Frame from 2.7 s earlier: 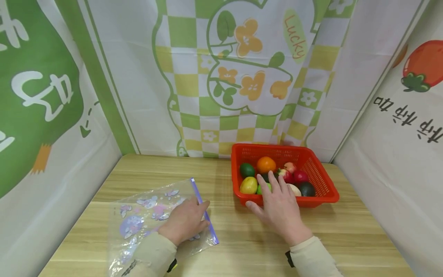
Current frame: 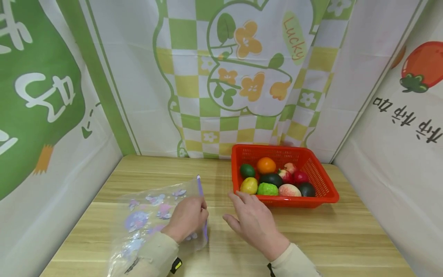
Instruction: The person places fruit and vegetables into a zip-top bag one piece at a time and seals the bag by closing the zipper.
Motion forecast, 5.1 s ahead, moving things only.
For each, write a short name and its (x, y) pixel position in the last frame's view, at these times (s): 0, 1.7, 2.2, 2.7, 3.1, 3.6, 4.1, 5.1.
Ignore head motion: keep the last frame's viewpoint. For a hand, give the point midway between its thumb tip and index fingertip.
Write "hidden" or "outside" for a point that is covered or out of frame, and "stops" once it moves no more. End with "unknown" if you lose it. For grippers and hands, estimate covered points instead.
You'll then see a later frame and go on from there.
clear zip-top bag with purple zipper: (159, 225) (188, 218) (194, 217) (197, 215) stops
left hand: (199, 209) (207, 201) (202, 195) (193, 192) (187, 189) (193, 186) (196, 185) (196, 186)
right hand: (221, 203) (216, 192) (220, 191) (224, 188) (227, 187) (228, 187) (225, 187) (256, 182)

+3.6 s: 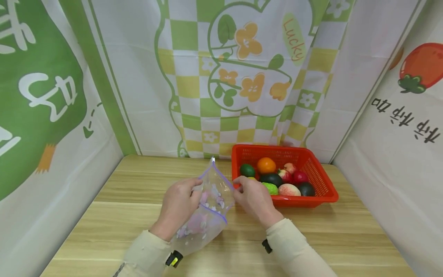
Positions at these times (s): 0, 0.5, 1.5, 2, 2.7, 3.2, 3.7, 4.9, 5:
bumpy light green fruit: (269, 190) (269, 190) (269, 190) (265, 189) (263, 189) (262, 190) (264, 187) (227, 170) (222, 174)
right hand: (229, 186) (226, 187) (256, 181) (257, 190) (256, 193) (256, 193) (255, 191) (222, 170) (217, 174)

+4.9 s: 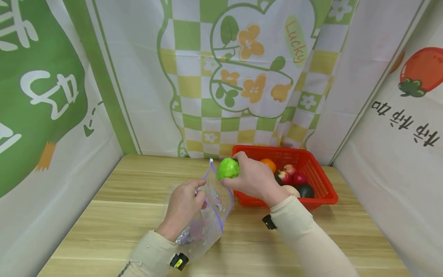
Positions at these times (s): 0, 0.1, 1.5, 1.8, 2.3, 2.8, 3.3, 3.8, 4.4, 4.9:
bumpy light green fruit: (228, 170) (223, 175) (214, 204) (214, 206) (211, 212) (210, 214) stops
right hand: (223, 170) (218, 175) (216, 202) (216, 204) (215, 205) (216, 187) (242, 175) (248, 186) (247, 188) (250, 192)

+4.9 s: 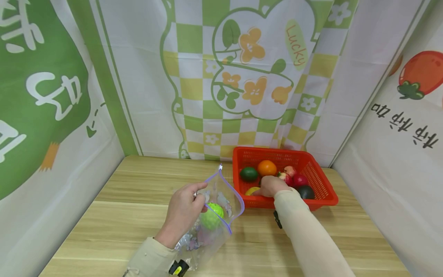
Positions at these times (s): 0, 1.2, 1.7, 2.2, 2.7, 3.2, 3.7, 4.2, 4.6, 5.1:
bumpy light green fruit: (212, 216) (212, 217) (212, 217) (211, 218) (210, 220) (210, 219) (211, 217) (204, 232) stops
yellow lemon: (255, 192) (252, 191) (253, 188) (251, 175) (237, 172) (222, 186) (218, 191) (210, 204) stops
right hand: (251, 193) (251, 195) (249, 191) (247, 177) (233, 173) (218, 187) (215, 190) (216, 189) (220, 187) (225, 182)

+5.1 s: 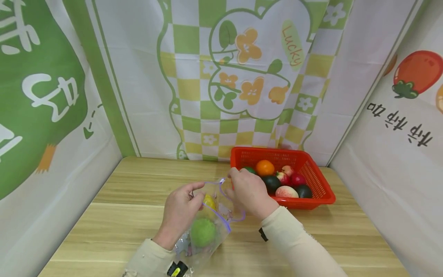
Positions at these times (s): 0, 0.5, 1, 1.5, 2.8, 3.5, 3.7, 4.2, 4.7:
dark green avocado: (271, 184) (271, 184) (271, 184) (265, 184) (262, 186) (259, 190) (259, 190) (257, 189) (258, 182)
right hand: (223, 182) (242, 174) (254, 178) (261, 185) (258, 187) (256, 190) (255, 188) (252, 193) (252, 187)

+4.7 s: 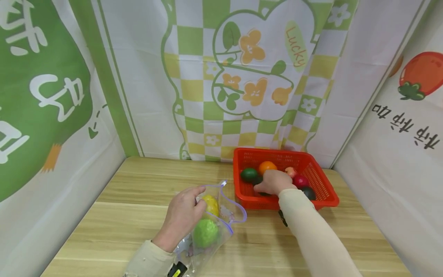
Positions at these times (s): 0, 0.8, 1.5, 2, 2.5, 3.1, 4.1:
dark green avocado: (261, 183) (250, 173) (227, 190) (218, 203) (215, 210) (215, 214) (218, 216)
right hand: (255, 188) (242, 175) (221, 192) (213, 205) (210, 204) (211, 203) (249, 179)

